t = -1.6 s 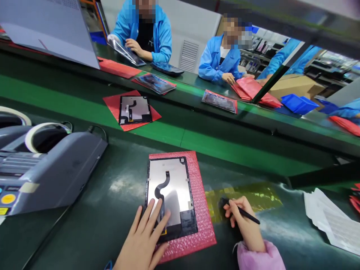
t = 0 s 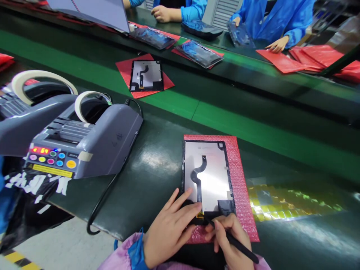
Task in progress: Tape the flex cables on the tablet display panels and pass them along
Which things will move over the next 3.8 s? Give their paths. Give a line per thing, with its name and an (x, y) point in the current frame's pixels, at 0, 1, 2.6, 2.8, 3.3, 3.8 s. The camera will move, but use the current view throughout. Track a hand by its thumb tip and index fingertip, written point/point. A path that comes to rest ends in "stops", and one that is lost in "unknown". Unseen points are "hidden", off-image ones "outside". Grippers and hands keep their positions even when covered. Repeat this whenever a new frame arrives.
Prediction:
black tweezers: (237, 244) (236, 246) (248, 243) (264, 246) (244, 203) (212, 185)
small white tape strip: hidden hidden (54, 189) (153, 206) (215, 189) (193, 183)
left hand: (190, 224)/(206, 206) (189, 221)/(203, 210) (57, 200)/(62, 202) (139, 232)/(146, 215) (181, 225)/(190, 207) (176, 207)/(191, 200)
right hand: (214, 225)/(217, 237) (213, 226)/(217, 237) (239, 230)/(230, 227) (248, 229)/(246, 227) (212, 193)/(230, 197) (192, 182)/(207, 184)

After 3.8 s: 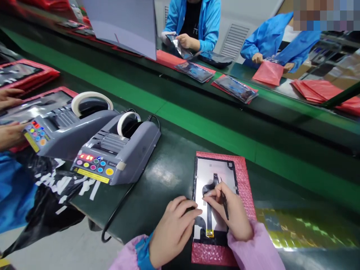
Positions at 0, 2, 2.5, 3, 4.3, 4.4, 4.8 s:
black tweezers: (224, 202) hidden outside outside (317, 239) (319, 241) (306, 234)
tablet display panel on red bubble bag: hidden outside (330, 159) (299, 175) (222, 192) stops
right hand: (205, 197)/(219, 201) (324, 165)/(330, 164) outside outside (304, 220)/(286, 213) (308, 220)/(291, 213) (287, 215)/(285, 221)

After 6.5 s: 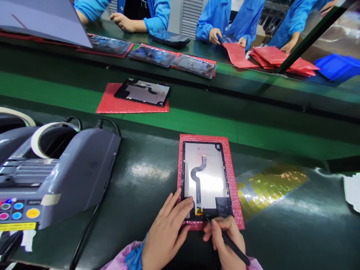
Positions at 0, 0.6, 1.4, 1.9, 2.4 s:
black tweezers: (231, 245) (230, 243) (240, 241) (234, 237) (226, 232)
small white tape strip: hidden hidden hidden outside (198, 234)
left hand: (182, 221)/(195, 205) (182, 221)/(197, 210) (173, 225)/(181, 206) outside/(26, 260) (196, 256)/(205, 236)
right hand: (211, 222)/(214, 233) (213, 222)/(215, 234) (227, 222)/(226, 228) unknown

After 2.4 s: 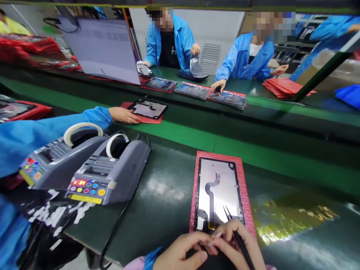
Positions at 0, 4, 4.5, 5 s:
black tweezers: (239, 241) hidden (265, 219) (286, 224)
tablet display panel on red bubble bag: (219, 195) hidden (211, 204) (237, 200)

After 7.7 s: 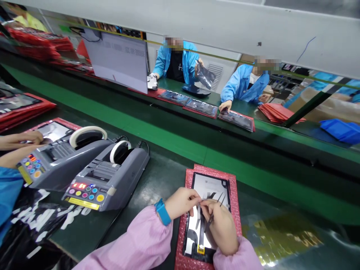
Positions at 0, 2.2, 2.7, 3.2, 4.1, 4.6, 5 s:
black tweezers: (214, 212) hidden hidden hidden (243, 240) (216, 201) (215, 200)
small white tape strip: hidden (75, 226) outside (219, 263) (205, 226) (198, 204) (199, 201)
left hand: (205, 199)/(200, 206) (84, 231)/(87, 231) outside outside (189, 235)/(198, 233) (182, 220)/(194, 218) (186, 222)/(199, 215)

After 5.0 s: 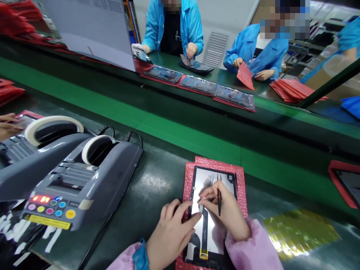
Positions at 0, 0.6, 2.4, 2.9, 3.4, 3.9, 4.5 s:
black tweezers: (219, 200) (238, 174) hidden hidden hidden outside (259, 241)
tablet display panel on red bubble bag: (349, 186) (349, 186) (300, 165) (283, 162) (249, 157) (210, 152) (205, 192)
left hand: (185, 224)/(200, 216) (186, 225)/(199, 215) (230, 195)/(242, 187) (234, 202)/(241, 202) unknown
right hand: (198, 199)/(213, 197) (214, 179)/(230, 178) (290, 146)/(296, 144) (286, 168)/(289, 168) unknown

